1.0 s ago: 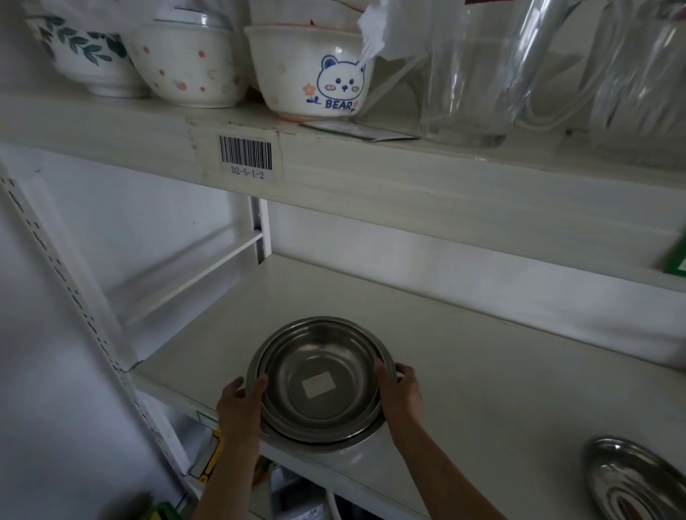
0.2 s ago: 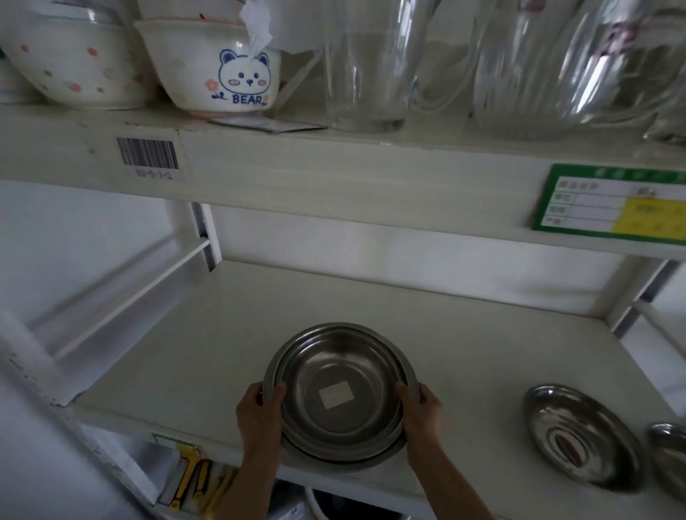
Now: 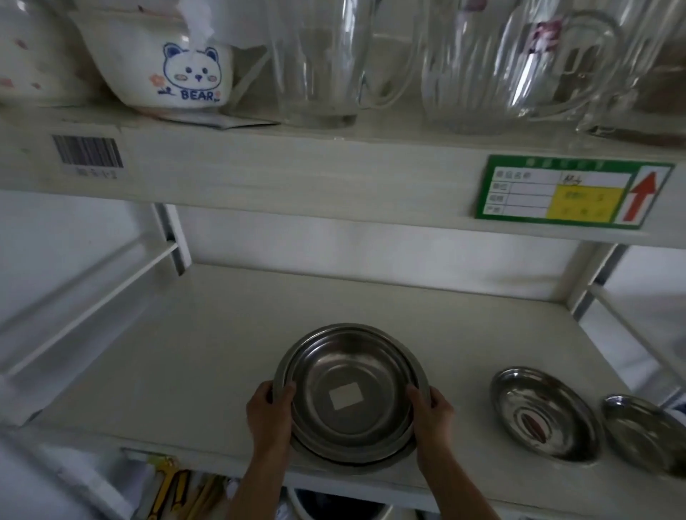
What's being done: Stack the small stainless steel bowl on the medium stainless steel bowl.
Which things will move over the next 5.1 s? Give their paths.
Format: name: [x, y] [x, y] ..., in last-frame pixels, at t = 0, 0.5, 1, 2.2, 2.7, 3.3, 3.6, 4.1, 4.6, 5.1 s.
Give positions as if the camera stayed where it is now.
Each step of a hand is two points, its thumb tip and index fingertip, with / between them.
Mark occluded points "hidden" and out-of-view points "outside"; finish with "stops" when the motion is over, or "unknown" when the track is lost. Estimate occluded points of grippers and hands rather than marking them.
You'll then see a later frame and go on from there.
stack of large stainless steel basins: [349, 393] [374, 395] stops
medium stainless steel bowl with red sticker: [544, 414] [544, 414] [544, 414] [524, 409] [536, 382] [413, 333] [386, 357] [377, 385] [372, 393] [372, 391]
small stainless steel bowl: [648, 434] [648, 434] [648, 434] [652, 437] [665, 419] [544, 333] [472, 325] [393, 358] [376, 379] [373, 388]
left hand: [290, 385]/[291, 391] [319, 381]/[315, 391] [368, 344]/[354, 333] [504, 428]/[491, 428] [519, 404]/[501, 394] [399, 349]/[400, 352] [365, 365]/[365, 367] [354, 386]/[346, 386] [337, 385]/[333, 395] [325, 370]/[299, 346]
right hand: [408, 389]/[405, 397] [434, 394]/[430, 403] [492, 375]/[498, 375] [680, 460]/outside outside/[683, 452] [564, 357]/[558, 357] [495, 346]/[486, 346] [415, 366]/[414, 369] [402, 385]/[400, 396] [407, 366]/[420, 366]

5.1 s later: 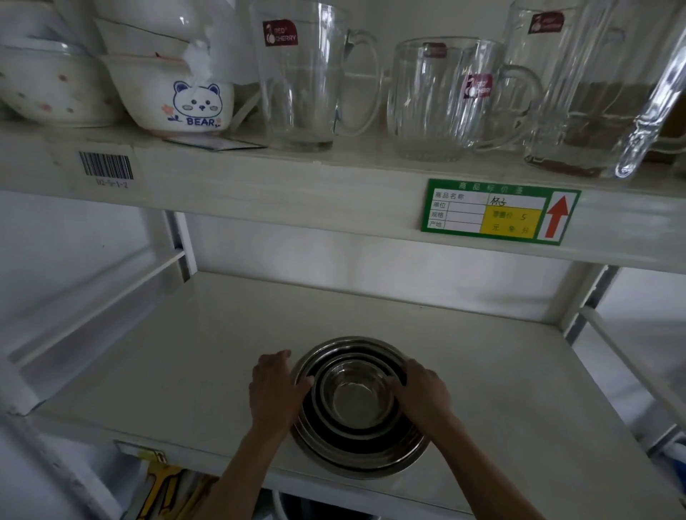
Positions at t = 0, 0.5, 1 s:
left hand: [310, 375]/[287, 351] [332, 387]/[288, 369] [327, 387]/[292, 374]
right hand: [390, 376]/[403, 377] [385, 379]/[420, 362] [387, 380]/[419, 362]

